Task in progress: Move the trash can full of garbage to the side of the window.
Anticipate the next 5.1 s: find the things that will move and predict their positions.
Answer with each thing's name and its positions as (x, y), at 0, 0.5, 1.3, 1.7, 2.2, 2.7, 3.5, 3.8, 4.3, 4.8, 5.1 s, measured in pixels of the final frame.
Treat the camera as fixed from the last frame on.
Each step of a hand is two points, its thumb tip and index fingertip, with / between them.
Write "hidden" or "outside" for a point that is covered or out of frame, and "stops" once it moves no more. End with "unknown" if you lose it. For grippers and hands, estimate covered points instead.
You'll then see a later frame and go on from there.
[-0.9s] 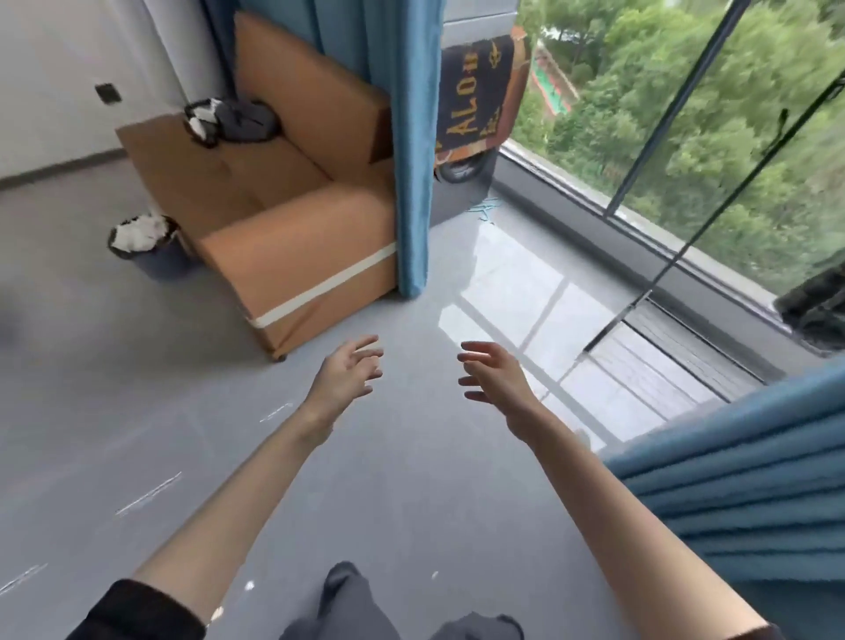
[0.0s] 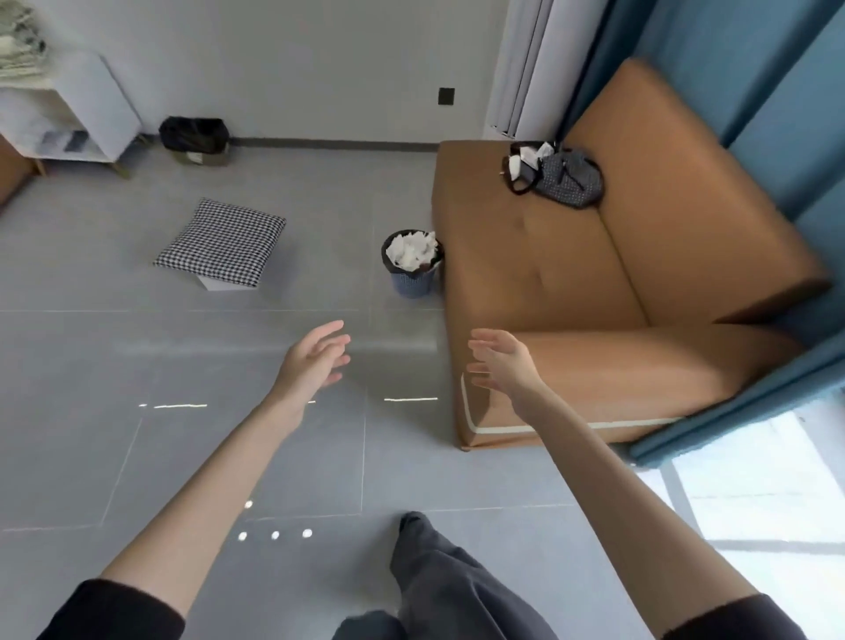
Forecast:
blue trash can with black liner full of white tissues: (412, 260) (412, 260) (412, 260) (412, 260) (412, 260) (412, 260) (412, 262) (412, 261) (410, 216) (411, 176) (412, 192)
left hand: (336, 340)/(343, 321) (303, 185)/(309, 178) (365, 111)/(371, 113) (387, 127)/(394, 129) (400, 188)/(406, 189) (404, 224)/(408, 222) (400, 236)/(407, 235) (399, 234)/(407, 234) (400, 184)/(410, 184) (416, 140)/(431, 144) (430, 151)/(449, 157)
right hand: (479, 348)/(472, 343) (409, 211)/(409, 208) (425, 167)/(427, 170) (434, 182)/(437, 187) (433, 238)/(438, 243) (428, 264)/(429, 268) (426, 269)/(430, 273) (424, 269)/(426, 269) (418, 225)/(421, 226) (400, 181)/(401, 170) (386, 194)/(389, 187)

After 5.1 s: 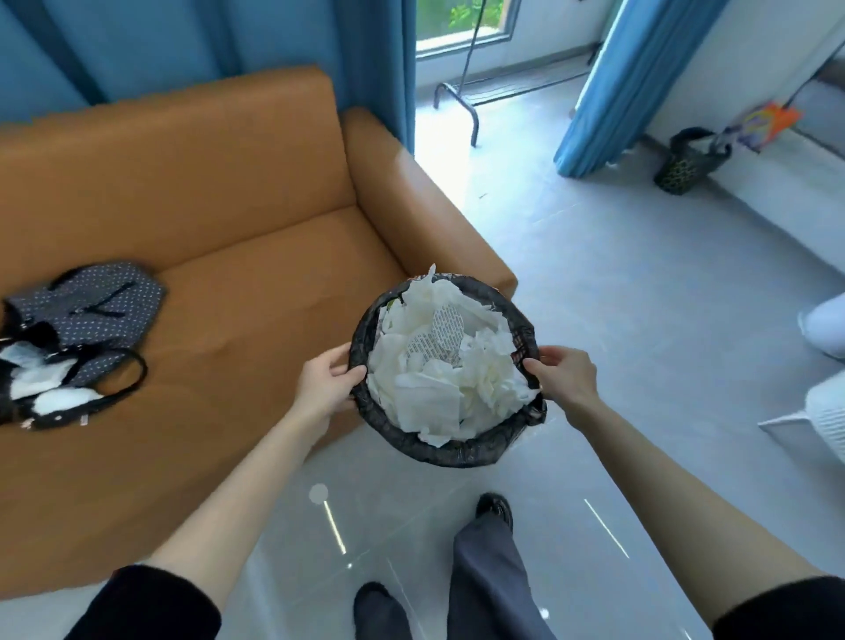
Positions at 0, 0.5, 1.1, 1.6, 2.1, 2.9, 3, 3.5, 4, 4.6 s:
blue trash can with black liner full of white tissues: (445, 368) (679, 262) (796, 153) (835, 94) outside outside (844, 99) (796, 157) (760, 179) (754, 181)
left hand: (364, 366)/(353, 340) (616, 235)/(604, 221) (745, 121)/(742, 115) (802, 58)/(799, 57) (829, 34)/(819, 31) (825, 66)/(827, 70) (822, 76)/(819, 82) (778, 140)/(784, 140) (747, 165)/(747, 167) (736, 172)/(723, 175)
right hand: (524, 361)/(523, 356) (766, 273)/(764, 271) outside outside outside outside outside (800, 178)/(798, 184) (766, 199)/(766, 200) (760, 201)/(760, 208)

